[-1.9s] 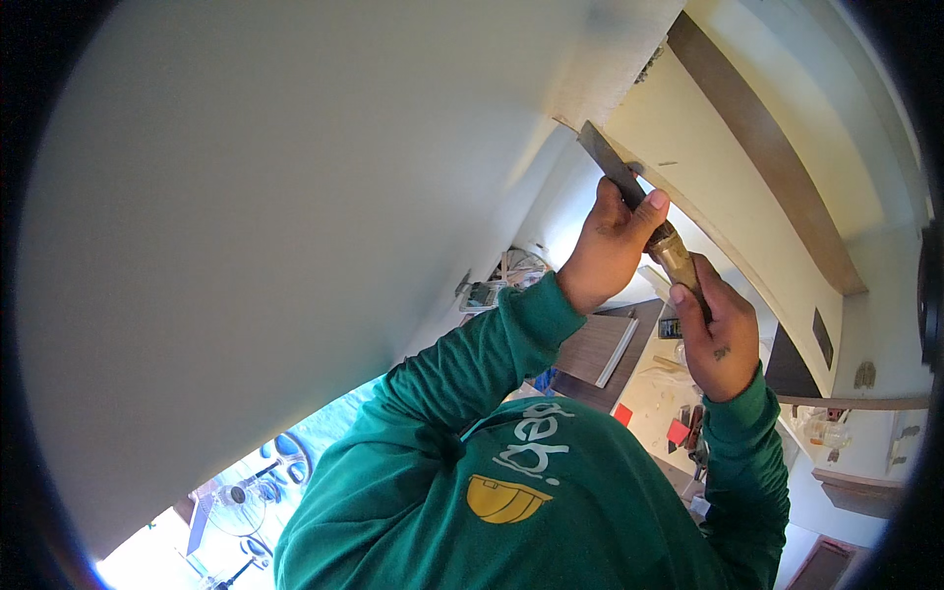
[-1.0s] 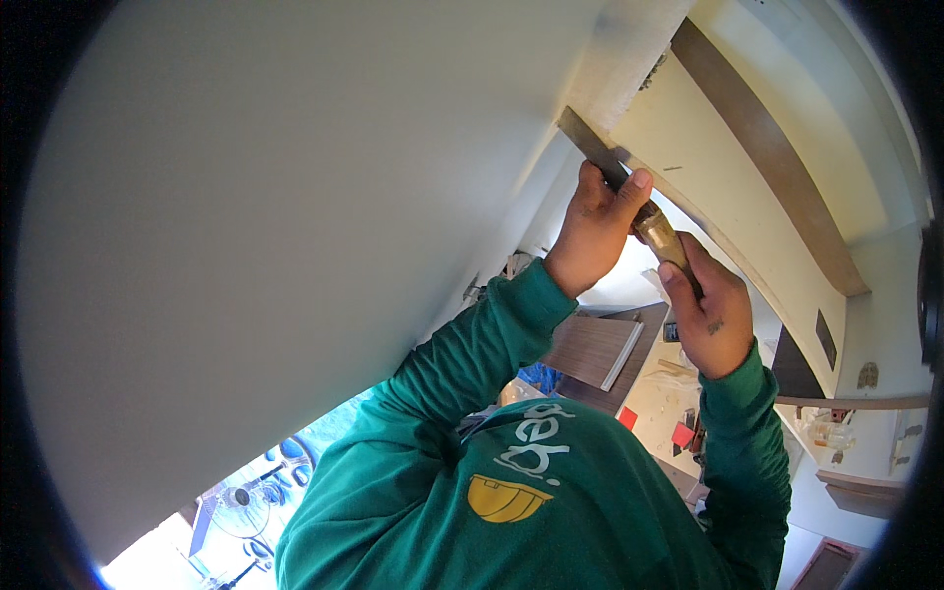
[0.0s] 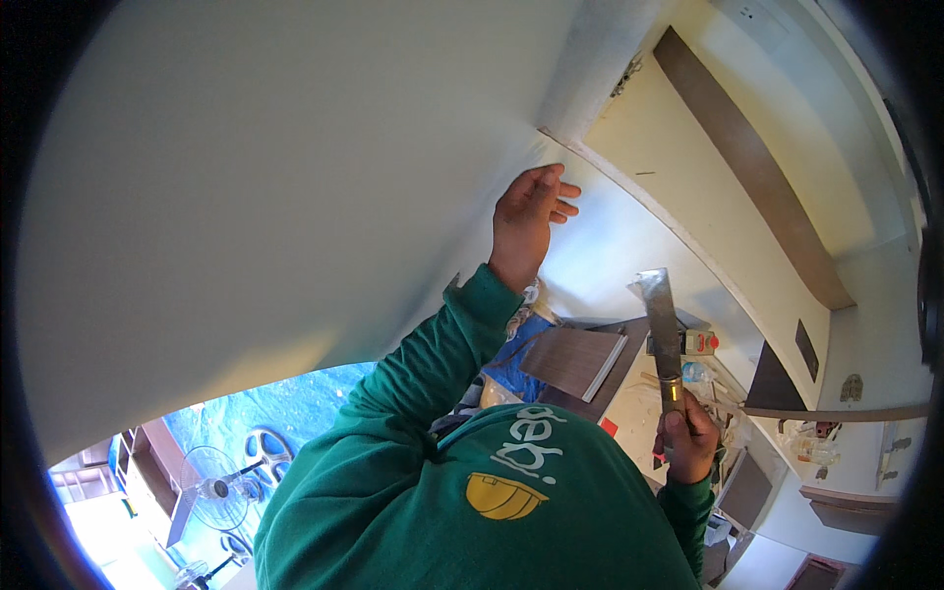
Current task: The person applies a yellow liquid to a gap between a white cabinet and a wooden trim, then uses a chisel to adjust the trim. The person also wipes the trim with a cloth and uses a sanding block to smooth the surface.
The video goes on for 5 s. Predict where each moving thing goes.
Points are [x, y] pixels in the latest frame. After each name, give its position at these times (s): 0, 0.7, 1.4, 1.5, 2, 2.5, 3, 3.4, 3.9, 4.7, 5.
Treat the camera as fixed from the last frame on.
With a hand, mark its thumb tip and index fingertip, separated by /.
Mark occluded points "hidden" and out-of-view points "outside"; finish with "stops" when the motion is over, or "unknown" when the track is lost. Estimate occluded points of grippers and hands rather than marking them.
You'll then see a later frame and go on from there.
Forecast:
chisel with wooden handle: [668, 369] [648, 380] [767, 241] [764, 235] [736, 217] [734, 215] [736, 212] [754, 228] stops
left hand: [550, 173]/[561, 173] [594, 257]/[599, 275] [506, 370]/[518, 351] [492, 368]/[499, 357] [480, 350]/[480, 353] [484, 348]/[479, 350] [488, 356]/[482, 357] [517, 388]/[510, 386] [537, 414]/[532, 409] [460, 375]/[443, 368] [428, 426]/[417, 425]
right hand: [674, 413]/[672, 388] [654, 422]/[646, 405] [762, 278]/[770, 274] [763, 269]/[763, 269] [739, 247]/[741, 242] [739, 239]/[746, 236] [738, 247]/[750, 229] [747, 262]/[779, 229] [764, 390]/[803, 373] [817, 467]/[813, 476] [804, 443]/[807, 450]

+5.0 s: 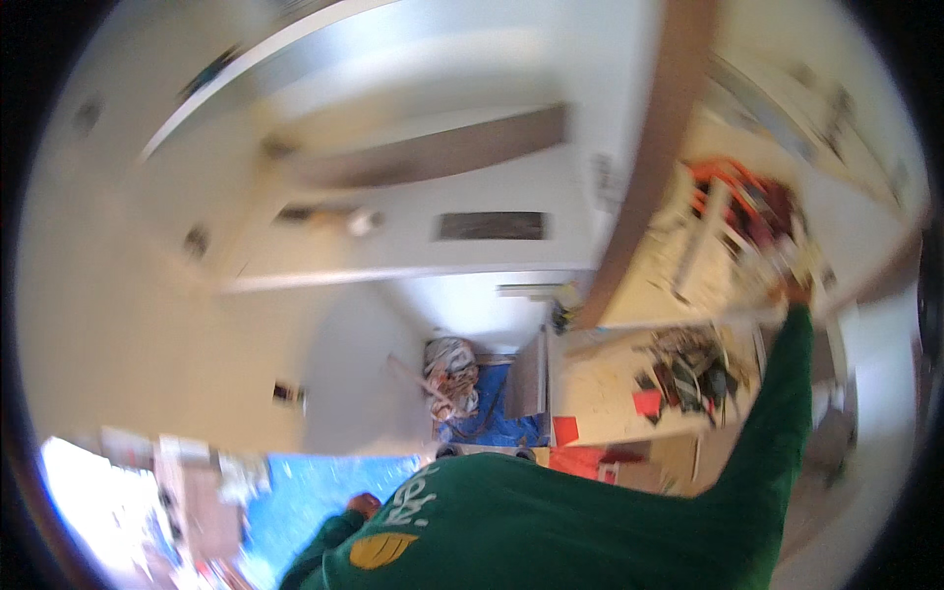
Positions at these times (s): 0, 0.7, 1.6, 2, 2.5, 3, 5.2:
plastic bottle of yellow liquid: [798, 268] [755, 377] [610, 416] [557, 424] [507, 414] [283, 340] [265, 232]
small thin nail: [242, 277] [242, 277] [242, 277] [242, 277] [242, 277] [242, 277] [237, 307]
left hand: [386, 507]/[382, 510] [404, 491]/[402, 496] [414, 487]/[413, 485] [410, 496]/[411, 498] [309, 367]/[319, 366] [229, 289]/[246, 275] [238, 315]/[238, 314]
right hand: [783, 265]/[799, 264] [759, 368]/[747, 371] [564, 436]/[576, 419] [573, 444]/[573, 424] [520, 424]/[532, 412] [329, 360]/[330, 318] [267, 237]/[285, 211]

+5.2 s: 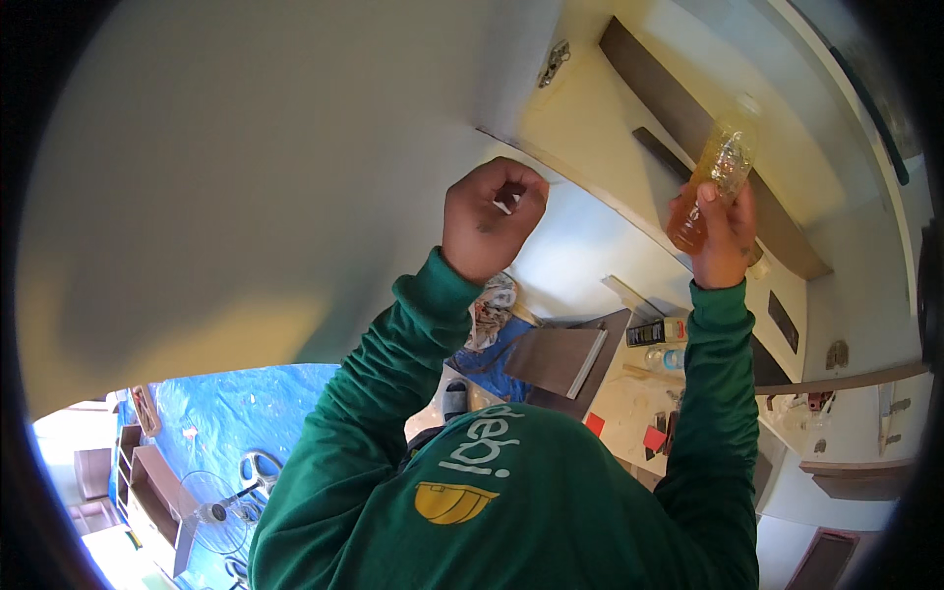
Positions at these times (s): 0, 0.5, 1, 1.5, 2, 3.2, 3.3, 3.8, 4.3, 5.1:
plastic bottle of yellow liquid: [714, 180] [716, 170] [722, 175] [685, 240] [671, 253] [676, 245] [674, 242] stops
small thin nail: [556, 183] [548, 204] [539, 225] [530, 247] [569, 262] [594, 264] [593, 260] [593, 255] stops
left hand: [529, 186]/[536, 188] [500, 273]/[503, 270] [479, 273]/[489, 265] [521, 262]/[523, 262] [554, 274]/[557, 271] [579, 271]/[577, 275] [578, 269]/[576, 271] [578, 261]/[576, 265] stops
right hand: [706, 183]/[711, 165] [708, 177]/[712, 159] [712, 208]/[716, 161] [715, 294]/[707, 216] [710, 298]/[697, 228] [702, 277]/[708, 227] [699, 272]/[704, 227] stops

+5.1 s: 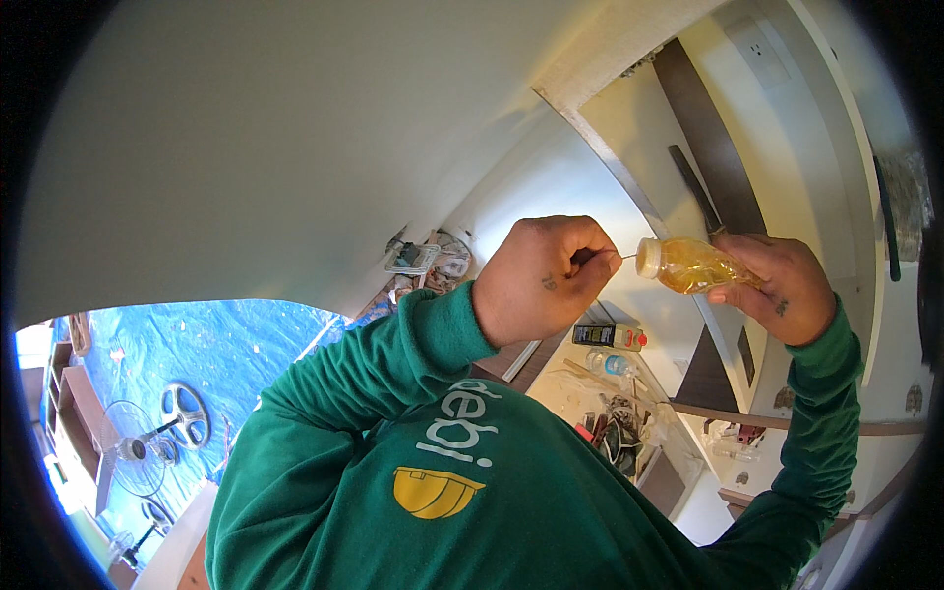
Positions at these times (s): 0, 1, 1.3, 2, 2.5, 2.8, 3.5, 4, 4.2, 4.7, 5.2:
plastic bottle of yellow liquid: [695, 265] [695, 272] [695, 272] [692, 265] [686, 249] [695, 246] [661, 255] [656, 261] [655, 262] [649, 264] [648, 268]
small thin nail: [628, 257] [630, 260] [632, 260] [632, 256] [626, 243] [612, 222] [607, 198] [627, 207] [630, 210] [628, 223] [627, 232]
left hand: [614, 257]/[607, 262] [618, 262]/[610, 267] [620, 265]/[612, 268] [620, 264]/[614, 271] [611, 251]/[608, 258] [596, 232]/[597, 242] [588, 210]/[590, 213] [610, 209]/[604, 206] [614, 211]/[606, 207] [614, 227]/[610, 223] [611, 234]/[606, 231]
right hand: [716, 298]/[723, 259] [717, 304]/[725, 265] [717, 304]/[724, 264] [713, 300]/[718, 264] [692, 283]/[698, 245] [694, 270]/[693, 234] [662, 278]/[656, 241] [659, 286]/[653, 250] [656, 287]/[650, 252] [653, 287]/[645, 255] [653, 292]/[645, 260]

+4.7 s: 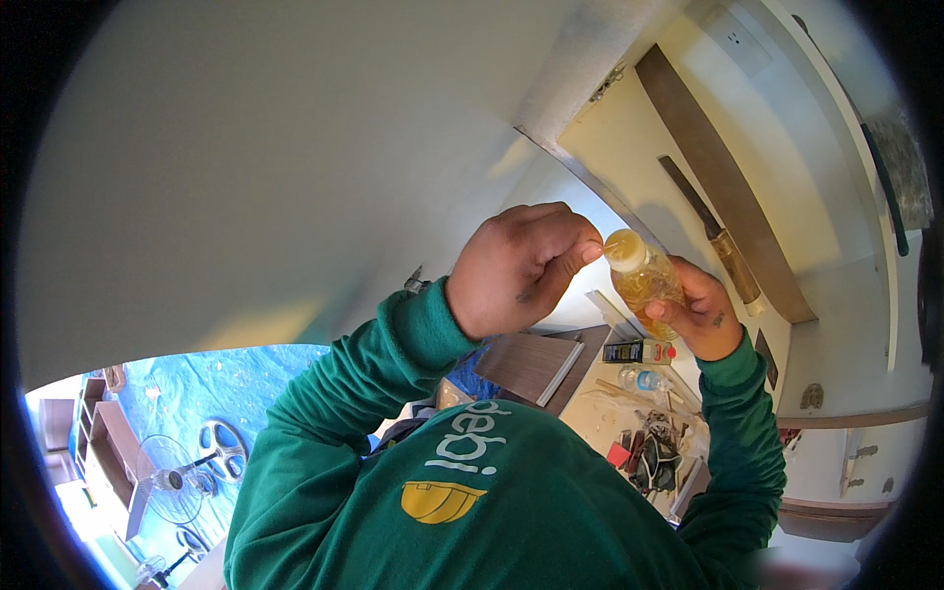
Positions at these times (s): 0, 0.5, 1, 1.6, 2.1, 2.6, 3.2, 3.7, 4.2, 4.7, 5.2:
plastic bottle of yellow liquid: [645, 282] [644, 286] [643, 284] [642, 281] [640, 282] [639, 283] [657, 282] [767, 182] [670, 106] stops
small thin nail: [609, 248] [609, 256] [609, 259] [608, 262] [609, 268] [609, 272] [587, 245] [554, 236] [524, 219] [514, 150] [523, 137]
left hand: [595, 254]/[592, 249] [593, 260]/[589, 258] [592, 265]/[591, 263] [592, 272]/[594, 269] [593, 278]/[594, 275] [596, 276]/[592, 279] [562, 246]/[573, 271] [535, 239]/[546, 259] [508, 226]/[502, 232] [509, 159]/[518, 170] [516, 148]/[526, 154]
right hand: [649, 305]/[641, 273] [649, 310]/[641, 279] [649, 310]/[641, 275] [647, 306]/[640, 272] [646, 307]/[640, 272] [643, 308]/[638, 273] [656, 304]/[652, 267] [772, 195]/[763, 162] [667, 109]/[674, 91] stops

